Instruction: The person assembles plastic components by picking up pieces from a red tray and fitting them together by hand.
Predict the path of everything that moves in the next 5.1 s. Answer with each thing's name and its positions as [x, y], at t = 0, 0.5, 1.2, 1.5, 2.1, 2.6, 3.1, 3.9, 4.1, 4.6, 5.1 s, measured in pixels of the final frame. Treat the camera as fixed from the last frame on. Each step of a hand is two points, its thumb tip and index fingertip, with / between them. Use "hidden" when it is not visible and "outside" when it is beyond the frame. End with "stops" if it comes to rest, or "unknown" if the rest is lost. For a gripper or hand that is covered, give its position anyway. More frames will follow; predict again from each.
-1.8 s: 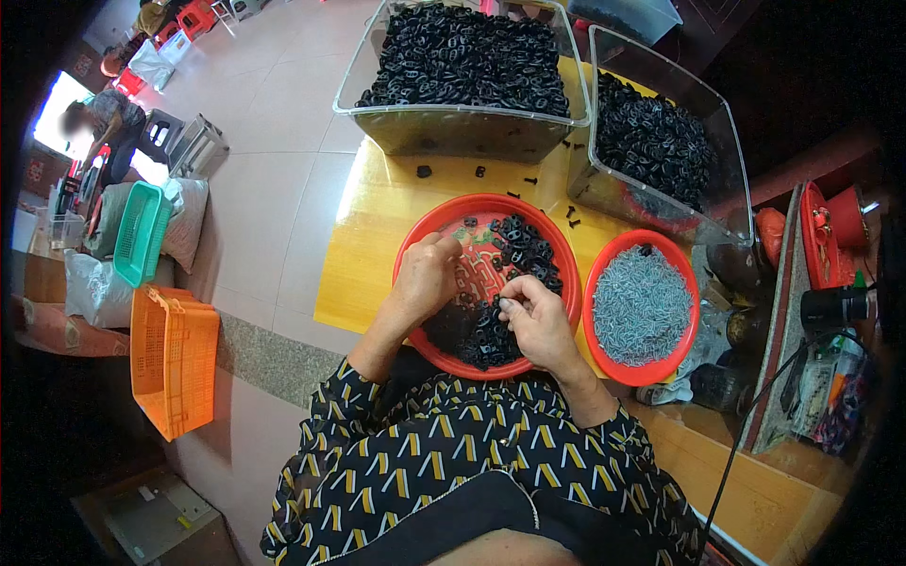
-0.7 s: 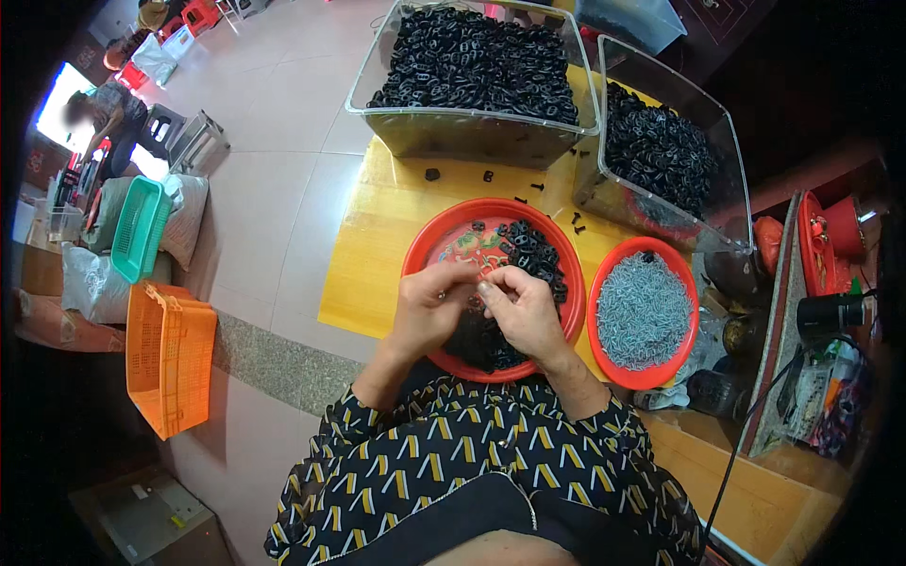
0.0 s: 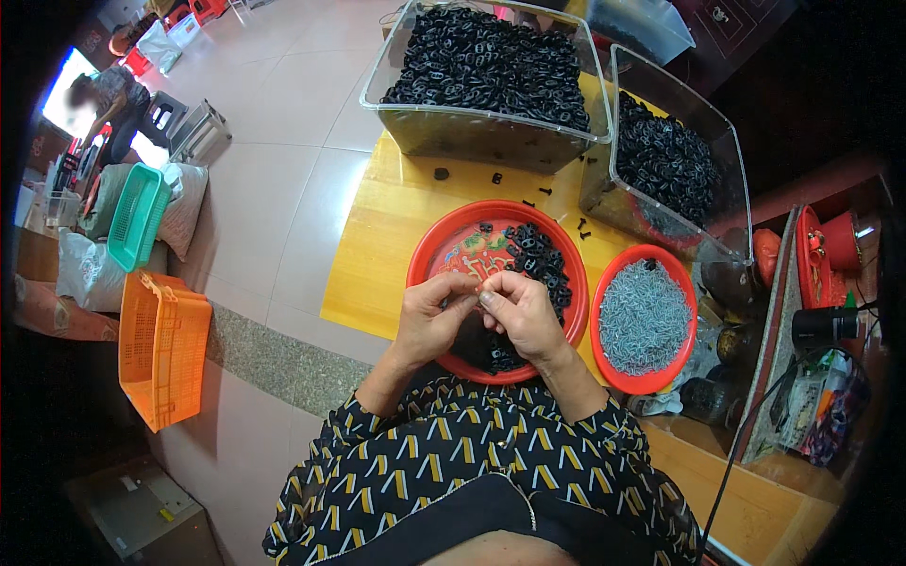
small black plastic plunger: [480, 289] [484, 284] [501, 303] [505, 307] [508, 312] [508, 308] [536, 309] [518, 314] [513, 316] [507, 316] [505, 318]
left hand: [473, 298]/[475, 288] [479, 297]/[483, 281] [489, 300]/[495, 300] [493, 305]/[499, 306] [503, 313]/[500, 318] [502, 318]/[500, 321] [519, 246]/[527, 234] [492, 316]/[499, 294] [489, 316]/[497, 307] [481, 328]/[485, 300] [491, 334]/[497, 307]
right hand: [483, 294]/[481, 300] [487, 286]/[485, 291] [507, 308]/[506, 297] [510, 313]/[511, 303] [509, 322]/[510, 315] [511, 319]/[511, 315] [540, 313]/[538, 302] [527, 316]/[523, 307] [522, 317]/[518, 309] [513, 321]/[513, 313] [508, 323]/[511, 317]

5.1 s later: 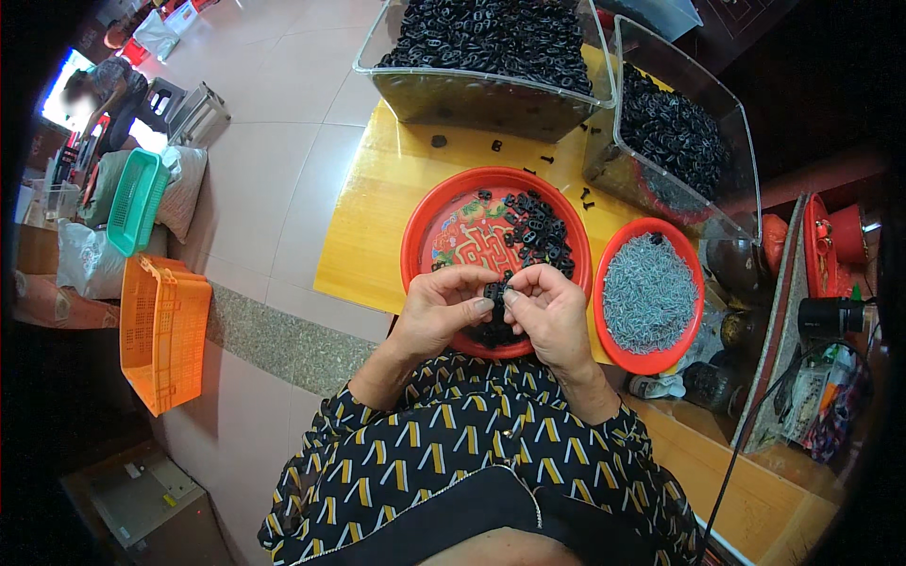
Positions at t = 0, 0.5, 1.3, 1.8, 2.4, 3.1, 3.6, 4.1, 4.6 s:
small black plastic plunger: hidden hidden hidden hidden hidden hidden hidden [524, 269] [504, 281]
left hand: [489, 305]/[496, 276] [491, 306]/[498, 280] [492, 314]/[503, 291] [494, 303]/[504, 278] [471, 303]/[472, 280] [474, 236]/[482, 226] [494, 233]/[496, 222] [495, 244]/[497, 231] [474, 272]/[480, 267]
right hand: [508, 294]/[510, 287] [508, 297]/[506, 290] [502, 306]/[499, 297] [509, 291]/[505, 286] [557, 225]/[556, 219] [517, 244]/[514, 240] [523, 270]/[525, 262] [522, 275]/[527, 274] [509, 282]/[507, 274]

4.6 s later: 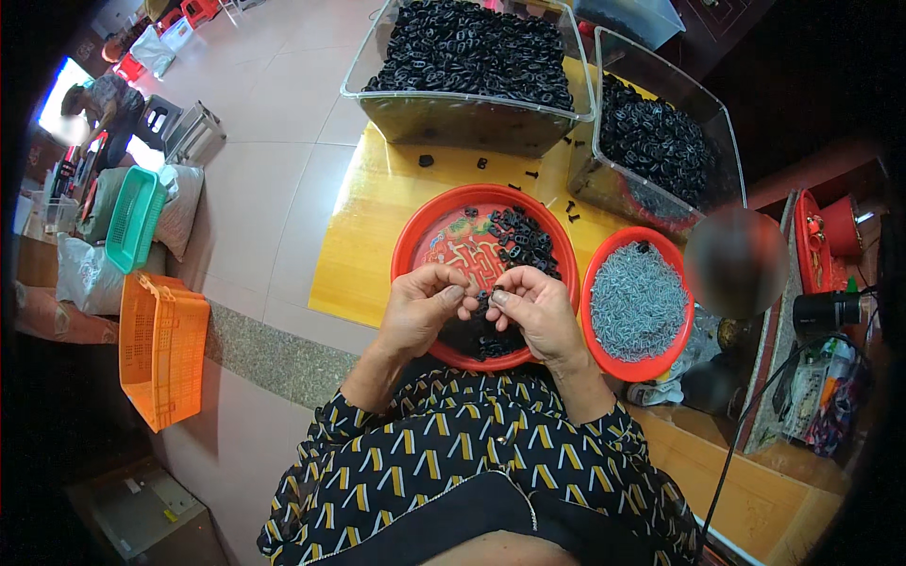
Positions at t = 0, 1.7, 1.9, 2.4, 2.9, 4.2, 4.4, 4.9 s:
small black plastic plunger: [491, 294] [497, 296] [520, 286] [546, 279] [536, 277] [506, 303] stops
black plastic cord-lock housing: hidden hidden hidden hidden [506, 277] [495, 307] stops
left hand: [461, 287]/[467, 281] [490, 295]/[491, 302] [500, 266]/[502, 264] [518, 243]/[523, 232] [504, 283]/[509, 269] [491, 318]/[500, 292] stops
right hand: [497, 296]/[494, 288] [498, 304]/[494, 298] [523, 292]/[521, 287] [551, 281]/[548, 279] [541, 279]/[539, 276] [505, 310]/[508, 306] stops

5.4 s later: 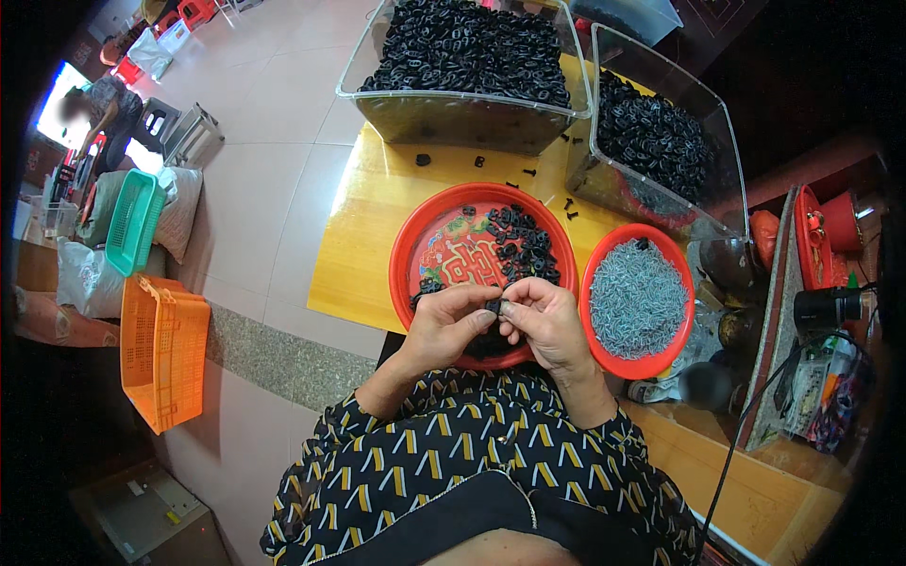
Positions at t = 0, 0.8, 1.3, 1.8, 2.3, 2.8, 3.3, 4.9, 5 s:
black plastic cord-lock housing: [494, 306] [475, 293] [479, 297] [490, 300] [490, 300] [494, 303] [494, 305] hidden hidden
left hand: [491, 314]/[498, 292] [477, 305]/[482, 281] [480, 305]/[483, 281] [487, 311]/[492, 286] [488, 311]/[491, 286] [491, 313]/[496, 289] [489, 314]/[496, 288] [482, 346]/[488, 326] [480, 353]/[487, 338]
right hand: [505, 305]/[504, 301] [515, 297]/[514, 291] [517, 293]/[512, 286] [509, 301]/[509, 295] [508, 302]/[510, 298] [505, 304]/[506, 299] [510, 303]/[503, 296] [651, 199]/[640, 190] [652, 200]/[641, 190]

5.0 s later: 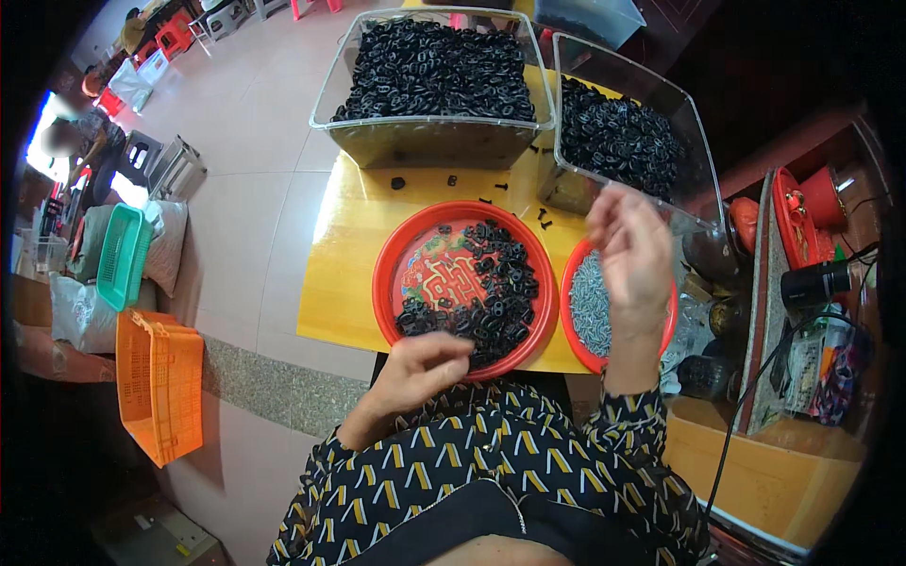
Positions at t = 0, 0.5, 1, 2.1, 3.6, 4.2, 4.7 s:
left hand: [464, 367]/[469, 351] [440, 374]/[448, 365] [488, 339]/[502, 329] [483, 419]/[493, 414] [444, 247]/[451, 236] [450, 279]/[451, 266] [458, 268]/[458, 256]
right hand: [617, 201]/[605, 193] [492, 317]/[483, 314] [490, 330]/[483, 328] [459, 335]/[453, 327] [493, 279]/[493, 269] stops

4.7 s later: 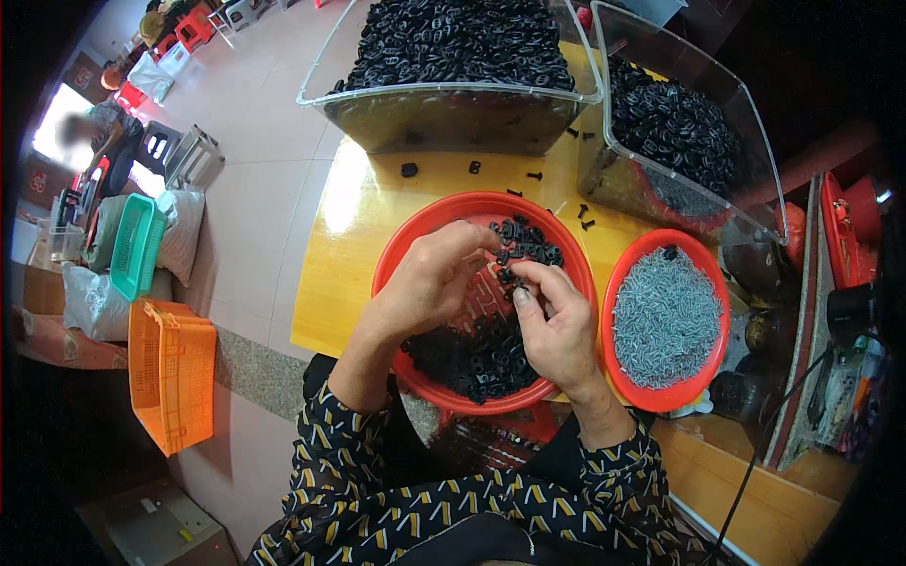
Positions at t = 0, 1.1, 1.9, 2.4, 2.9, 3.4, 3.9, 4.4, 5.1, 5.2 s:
small black plastic plunger: [512, 282] [523, 283] [523, 286] [521, 289] [540, 276] [539, 277] [534, 280] [531, 280] stops
left hand: [482, 276]/[482, 261] [505, 282]/[508, 268] [508, 284]/[507, 270] [511, 290]/[513, 281] [497, 336]/[503, 317] [505, 296]/[505, 285] [505, 295]/[518, 278] [497, 282]/[504, 261] [507, 304]/[510, 273] [508, 306]/[511, 274]
right hand: [520, 292]/[518, 277] [528, 293]/[528, 284] [527, 295]/[526, 295] [521, 298]/[518, 299] [549, 277]/[546, 276] [548, 275]/[547, 273] [544, 287]/[538, 270] [541, 284]/[537, 278] [532, 290]/[531, 282] [530, 291]/[531, 282]

